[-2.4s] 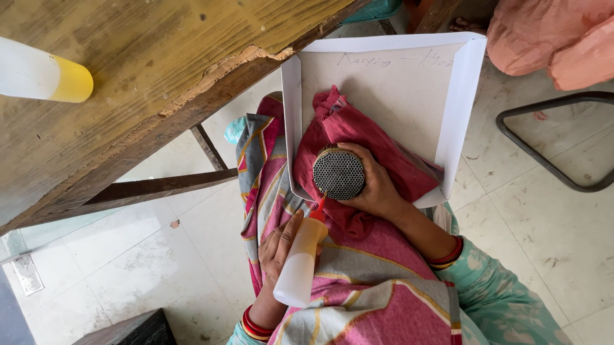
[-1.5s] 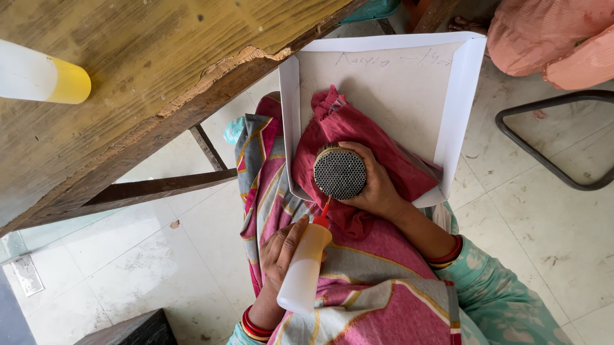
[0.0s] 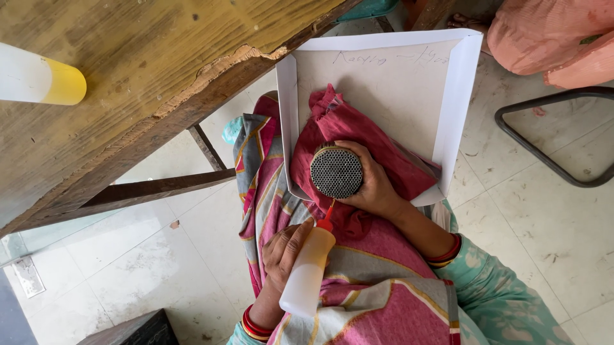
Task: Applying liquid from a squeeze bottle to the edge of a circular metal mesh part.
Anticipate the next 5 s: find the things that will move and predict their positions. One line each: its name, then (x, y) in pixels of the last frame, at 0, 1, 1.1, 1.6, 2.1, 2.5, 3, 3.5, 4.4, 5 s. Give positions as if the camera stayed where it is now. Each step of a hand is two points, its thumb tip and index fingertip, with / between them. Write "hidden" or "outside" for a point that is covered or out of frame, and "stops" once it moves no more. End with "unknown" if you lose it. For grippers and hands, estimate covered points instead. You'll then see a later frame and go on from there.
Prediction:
translucent squeeze bottle with red nozzle: (309, 268) (310, 269) (290, 268) (268, 194) (275, 223) (276, 215) (287, 228) (289, 207) (258, 187) (264, 195)
round metal mesh part with yellow-green band: (336, 172) (335, 175) (338, 175) (348, 178) (343, 52) (359, 18) (359, 18) (359, 18) (345, 105) (332, 124)
dark red cloth: (360, 147) (360, 147) (360, 147) (360, 147) (360, 147) (331, 226) (332, 225) (333, 213) (355, 116) (355, 116)
left hand: (331, 252)/(309, 221) (329, 249)/(310, 223) (307, 252)/(290, 222) (264, 190)/(289, 185) (275, 217)/(295, 214) (277, 207)/(296, 208) (290, 221)/(303, 224) (293, 202)/(306, 203) (254, 182)/(281, 169) (270, 192)/(275, 166)
right hand: (331, 198)/(342, 143) (330, 202)/(340, 147) (327, 203)/(342, 150) (332, 219)/(359, 172) (326, 109)/(361, 69) (349, 242)/(364, 235) (348, 222)/(334, 219) (348, 206)/(346, 206) (326, 161)/(360, 103) (325, 168)/(330, 118)

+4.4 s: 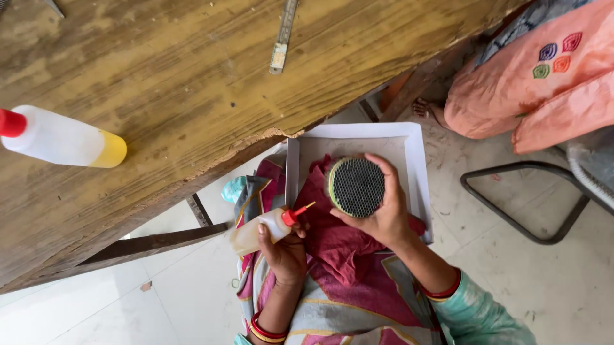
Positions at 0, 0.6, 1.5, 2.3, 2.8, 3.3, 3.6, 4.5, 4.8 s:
translucent squeeze bottle with red nozzle: (264, 231) (270, 247) (304, 255) (311, 259) stops
round metal mesh part with yellow-green band: (357, 187) (342, 194) (339, 200) (342, 203) stops
left hand: (260, 227)/(287, 211) (277, 248)/(281, 212) (325, 239)/(305, 210) (327, 237)/(308, 213) (330, 240)/(312, 216) stops
right hand: (334, 214)/(369, 155) (333, 215)/(337, 165) (338, 218)/(333, 174) (339, 219)/(334, 177) (339, 218)/(335, 176) (340, 218)/(335, 176) (340, 216)/(338, 176) stops

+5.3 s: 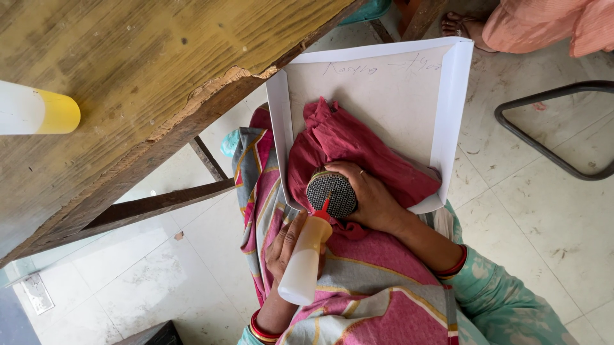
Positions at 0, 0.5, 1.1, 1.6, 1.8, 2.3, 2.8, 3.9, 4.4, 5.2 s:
translucent squeeze bottle with red nozzle: (306, 257) (305, 258) (304, 259) (304, 261) (303, 262) stops
left hand: (323, 236)/(305, 215) (324, 238)/(302, 215) (324, 240)/(301, 216) (323, 241)/(301, 216) (322, 242)/(300, 217) (322, 243)/(300, 219) (322, 245)/(301, 222) (324, 249)/(302, 224) (325, 250)/(310, 230) (325, 247)/(303, 225)

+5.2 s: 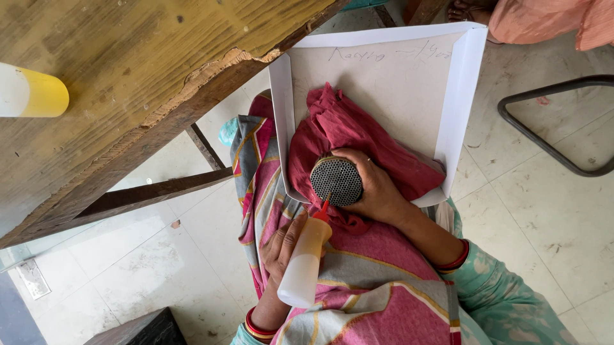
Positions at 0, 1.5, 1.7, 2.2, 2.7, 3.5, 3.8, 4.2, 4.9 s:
translucent squeeze bottle with red nozzle: (305, 259) (301, 263) (298, 266) (290, 270) (302, 268) (303, 272) (297, 269) (293, 249) (306, 250)
left hand: (326, 240)/(304, 217) (325, 242)/(302, 216) (321, 244)/(300, 219) (308, 249)/(294, 222) (321, 246)/(300, 220) (325, 249)/(303, 222) (318, 248)/(302, 221) (315, 230)/(299, 201) (326, 226)/(305, 199)

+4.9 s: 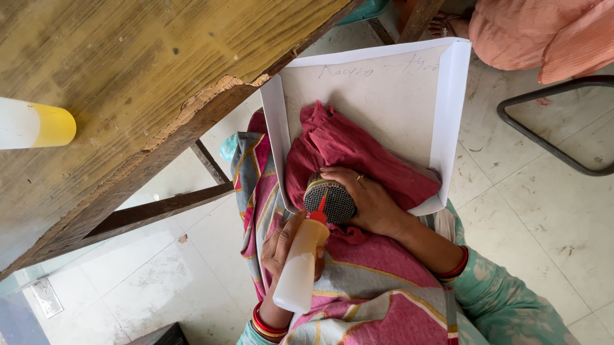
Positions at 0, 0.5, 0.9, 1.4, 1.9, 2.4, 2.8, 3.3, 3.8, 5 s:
left hand: (322, 238)/(300, 212) (322, 236)/(303, 214) (322, 237)/(302, 213) (323, 238)/(303, 215) (324, 239)/(302, 216) (324, 240)/(302, 216) (323, 241)/(300, 218) (331, 243)/(307, 218) (334, 244)/(309, 217) (319, 248)/(300, 222)

